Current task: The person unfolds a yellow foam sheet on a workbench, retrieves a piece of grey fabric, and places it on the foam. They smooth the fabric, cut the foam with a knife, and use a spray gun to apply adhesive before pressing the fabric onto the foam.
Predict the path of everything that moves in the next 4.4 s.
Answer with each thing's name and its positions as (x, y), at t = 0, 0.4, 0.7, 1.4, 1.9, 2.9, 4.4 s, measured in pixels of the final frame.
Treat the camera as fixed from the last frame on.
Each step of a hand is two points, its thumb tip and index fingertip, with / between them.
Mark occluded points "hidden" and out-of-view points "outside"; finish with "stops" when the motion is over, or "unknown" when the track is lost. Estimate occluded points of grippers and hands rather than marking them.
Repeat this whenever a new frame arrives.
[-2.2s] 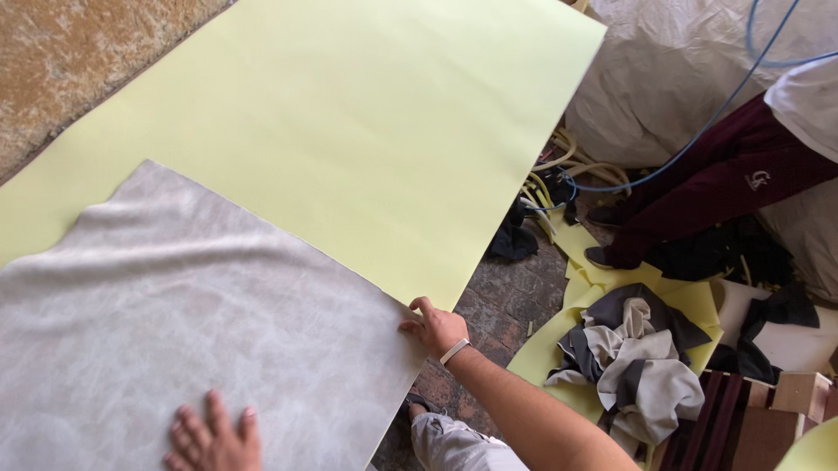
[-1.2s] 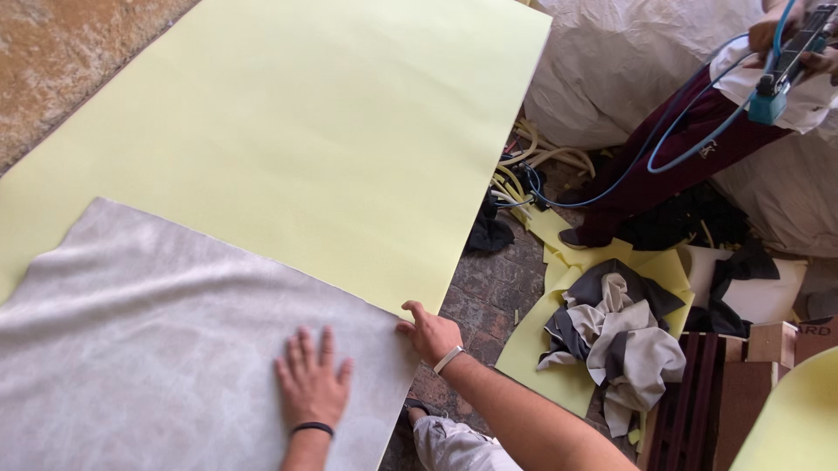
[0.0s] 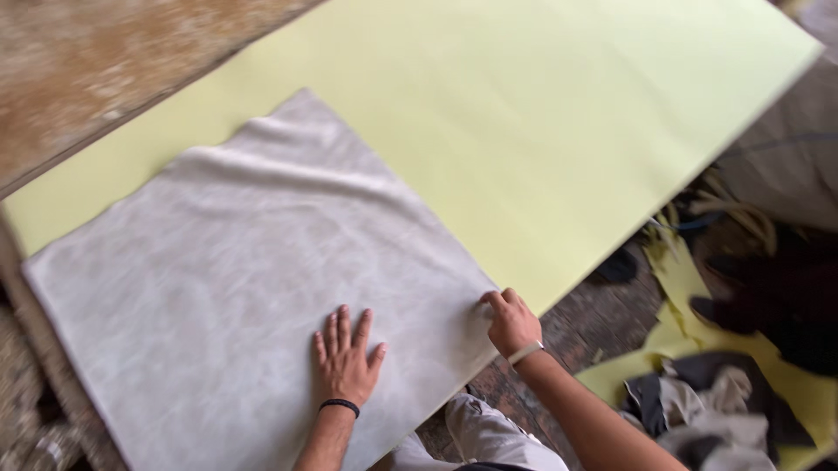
grey leather-look fabric sheet: (255, 307) (288, 310) (307, 295) (272, 291) (296, 292) (301, 263) (314, 275)
left hand: (384, 342)/(365, 308) (295, 311)/(267, 284) (277, 239)/(255, 213) (258, 174)/(236, 150) (261, 168)/(237, 145) (250, 169)/(227, 146) outside
right hand: (501, 315)/(483, 301) (370, 353)/(353, 331) (302, 291)/(298, 252) (317, 126)/(335, 93) (331, 84)/(343, 79) (383, 254)/(412, 219) (448, 328)/(454, 283)

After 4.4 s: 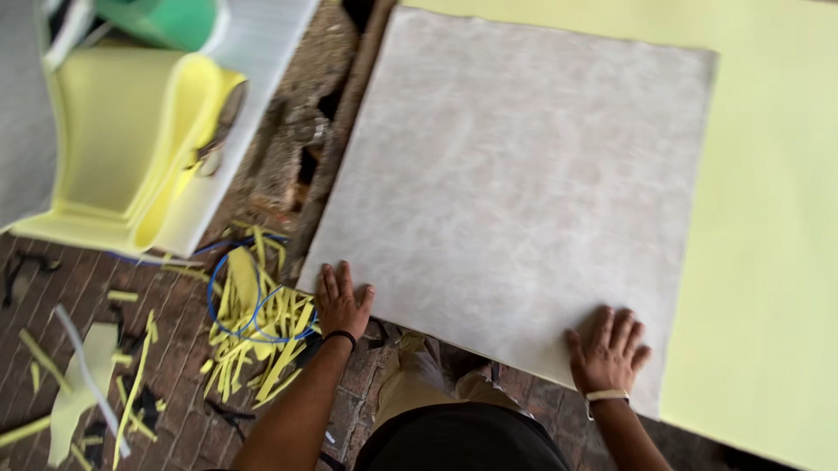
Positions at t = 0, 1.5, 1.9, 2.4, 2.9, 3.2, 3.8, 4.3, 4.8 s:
grey leather-look fabric sheet: (517, 190) (507, 162) stops
long flat metal knife blade: hidden (259, 131) (308, 194) (318, 126) (530, 185) (504, 165) (460, 48) (436, 39) (491, 51)
left hand: (374, 287)/(345, 258) (266, 224)/(272, 222) (342, 264)/(347, 259) (405, 306)/(400, 294) (475, 264)/(467, 230) (435, 162)/(421, 132) (426, 52)/(398, 27) stops
right hand: (571, 329)/(615, 307) (361, 220)/(373, 208) (334, 226)/(332, 228) (382, 179)/(372, 187) (555, 245)/(550, 244) (531, 214)/(525, 217) (503, 58)/(502, 59) (484, 35)/(479, 34) (546, 45)/(541, 44)

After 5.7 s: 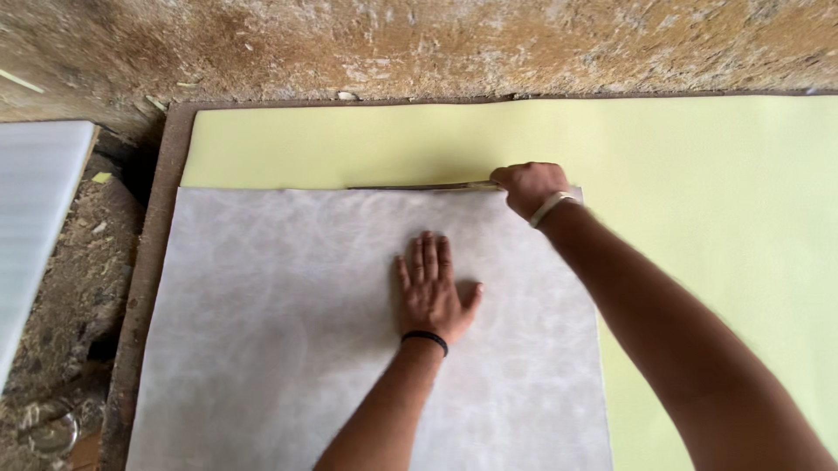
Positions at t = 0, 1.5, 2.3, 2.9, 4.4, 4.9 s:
long flat metal knife blade: (429, 186) (639, 190) (558, 150) (571, 178) (586, 327) (588, 378)
left hand: (481, 285)/(439, 236) (467, 283)/(436, 236) (463, 279)/(435, 236) (465, 276)/(436, 232) (463, 277)/(430, 231) outside/(486, 443)
right hand: (518, 183)/(500, 181) (749, 194)/(724, 181) (611, 206)/(611, 199) (587, 240)/(596, 217) (611, 427)/(616, 397) outside

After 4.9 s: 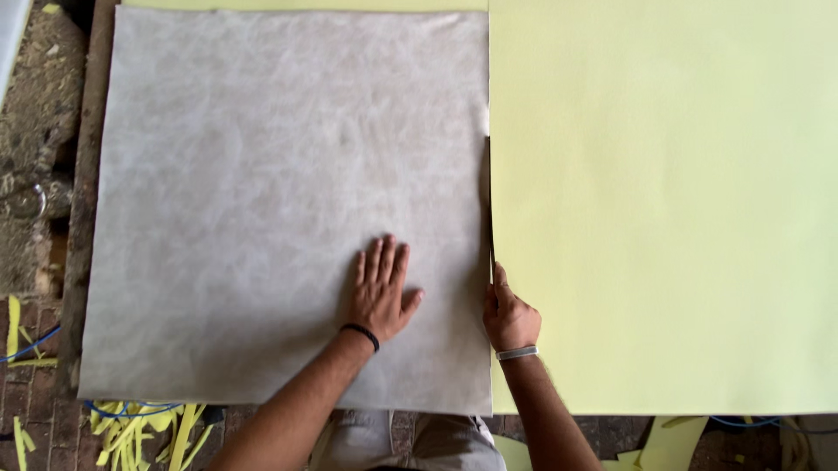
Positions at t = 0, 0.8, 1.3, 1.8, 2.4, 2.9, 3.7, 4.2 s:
grey leather-look fabric sheet: (291, 196) (291, 196) (291, 196) (291, 196) (291, 196) (323, 228) (309, 243) (368, 245)
long flat metal knife blade: (491, 209) (499, 400) (519, 336) (573, 221) stops
left hand: (420, 291)/(402, 244) (388, 388)/(382, 344) (307, 382)/(287, 350) (271, 396)/(251, 377) (226, 396)/(199, 387) (138, 357)/(118, 358) (142, 361)/(137, 361) (407, 353)/(404, 336)
right hand: (493, 287)/(498, 262) outside/(504, 463) (514, 439)/(529, 414) (530, 293)/(557, 281) (415, 339)/(401, 320) (347, 354)/(346, 324) (314, 366)/(317, 330) (426, 318)/(430, 300)

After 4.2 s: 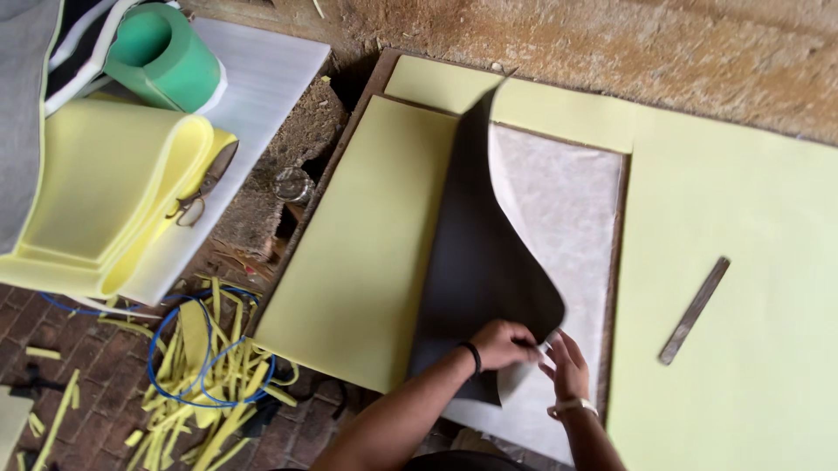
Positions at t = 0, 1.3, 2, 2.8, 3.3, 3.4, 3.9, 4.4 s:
grey leather-look fabric sheet: (511, 268) (541, 263) (503, 204) stops
metal adhesive spray gun: (293, 186) (293, 186) (293, 186) (293, 186) (293, 186) (293, 186) (293, 186) (272, 183)
blue air hose: (212, 377) (282, 382) (242, 385) outside outside outside (17, 342) (43, 332)
left hand: (539, 359)/(533, 348) (312, 387)/(317, 384) (256, 380)/(257, 373) (15, 379)/outside (39, 368)/(84, 306) (60, 332)/(104, 291) (183, 346)/(202, 330) (196, 345)/(219, 331)
right hand: (555, 339)/(554, 330) (483, 337)/(490, 311) (397, 343)/(390, 303) (370, 336)/(365, 300) (369, 295)/(366, 265) (368, 262)/(367, 232) (332, 208)/(344, 162) (298, 208)/(318, 171)

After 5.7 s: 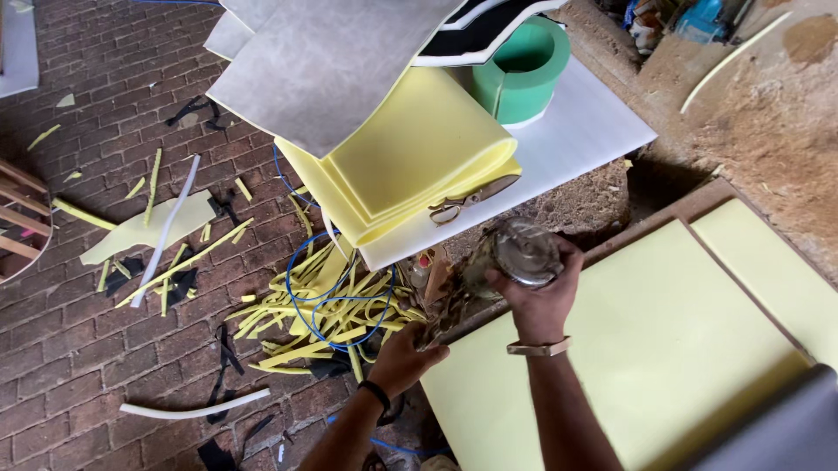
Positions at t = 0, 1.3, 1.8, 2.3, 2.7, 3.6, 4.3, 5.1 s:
metal adhesive spray gun: (508, 264) outside outside (808, 328) (616, 358) outside outside outside
blue air hose: (367, 343) outside outside outside outside outside outside outside
left hand: (446, 350)/(433, 327) (454, 437)/(442, 447) (435, 418)/(425, 440) (425, 430)/(413, 434) (392, 443)/(381, 444) (426, 438)/(417, 433) (456, 400)/(434, 407) (433, 433)/(421, 425)
right hand: (489, 272)/(549, 241) (803, 400)/(807, 406) (785, 315)/(785, 321) (666, 324)/(666, 326) (548, 370)/(549, 364) outside (791, 375)/(788, 380) outside

